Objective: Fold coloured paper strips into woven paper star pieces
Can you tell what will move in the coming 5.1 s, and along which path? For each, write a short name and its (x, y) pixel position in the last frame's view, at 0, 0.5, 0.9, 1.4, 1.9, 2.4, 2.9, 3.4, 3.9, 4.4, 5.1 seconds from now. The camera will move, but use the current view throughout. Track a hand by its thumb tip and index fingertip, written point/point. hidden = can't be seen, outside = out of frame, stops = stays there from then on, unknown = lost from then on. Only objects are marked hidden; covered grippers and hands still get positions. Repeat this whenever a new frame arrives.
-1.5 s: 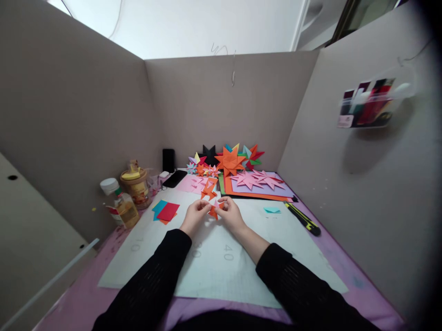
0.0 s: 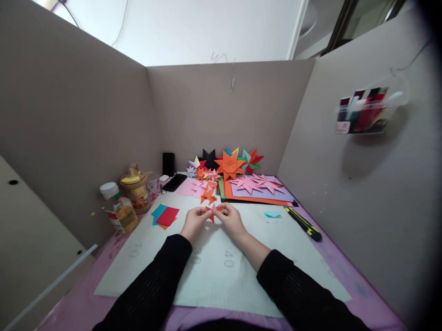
left hand: (213, 211)/(210, 215) (214, 210)/(210, 215) (211, 212)/(214, 207) (212, 213)/(215, 210) (211, 213)/(213, 212) (210, 212)/(211, 213) (210, 211)/(209, 210) (212, 212)/(212, 211) (211, 208)/(211, 208) (214, 212)/(213, 209) (215, 213)/(214, 210)

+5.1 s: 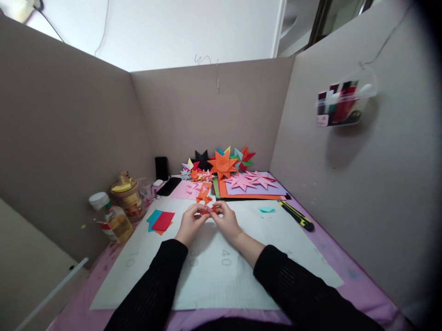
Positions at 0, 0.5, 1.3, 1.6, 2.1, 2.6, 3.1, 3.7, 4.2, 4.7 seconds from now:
small orange and pink paper star: (210, 211) (210, 211) (208, 213) (208, 213) (208, 213) (208, 216) (207, 217) (205, 217) (206, 217) (221, 200)
right hand: (213, 212)/(213, 206) (213, 212)/(214, 206) (210, 211)/(210, 211) (210, 211)/(210, 212) (210, 210)/(210, 215) (208, 214)/(209, 219) (208, 215)/(212, 218) (208, 216)/(210, 218) (208, 214)/(208, 216) (222, 199)/(224, 202)

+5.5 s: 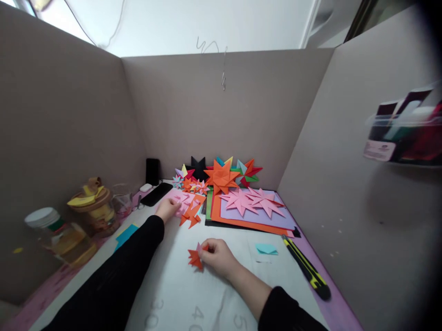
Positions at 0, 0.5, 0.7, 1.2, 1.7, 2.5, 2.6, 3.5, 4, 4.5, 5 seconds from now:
folded pink paper piece: hidden (182, 252) (184, 259) (188, 266) stops
right hand: (198, 252)/(200, 256) (203, 246)/(205, 251) (203, 249)/(205, 253) (205, 256)/(204, 256) (204, 257)/(203, 256) (197, 265)/(196, 267) (197, 266)/(196, 268) (200, 264)/(200, 267) (199, 265)/(198, 267) (196, 268)/(195, 268) (200, 265)/(198, 264)

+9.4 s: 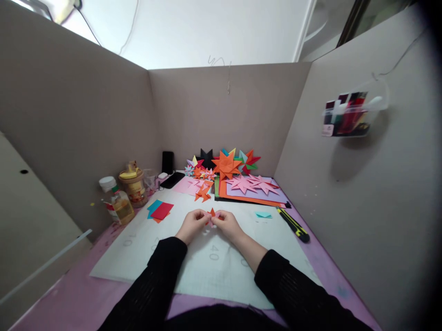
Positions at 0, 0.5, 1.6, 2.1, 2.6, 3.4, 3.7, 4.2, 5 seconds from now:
folded pink paper piece: (209, 221) (208, 222) (211, 214) (211, 212) (210, 214) (214, 209) stops
folded orange paper piece: (200, 195) (200, 195) (200, 195) (200, 195) (201, 192) (209, 215) stops
left hand: (211, 215)/(211, 219) (210, 215)/(207, 221) (187, 188)/(187, 190) (196, 182)/(194, 185) (201, 194)/(197, 193) (211, 211)/(208, 213) stops
right hand: (212, 218)/(213, 222) (212, 217)/(213, 220) (215, 213)/(218, 216) (216, 213)/(219, 216) (216, 214)/(218, 217) (218, 211)/(218, 212) (219, 211)/(218, 213) stops

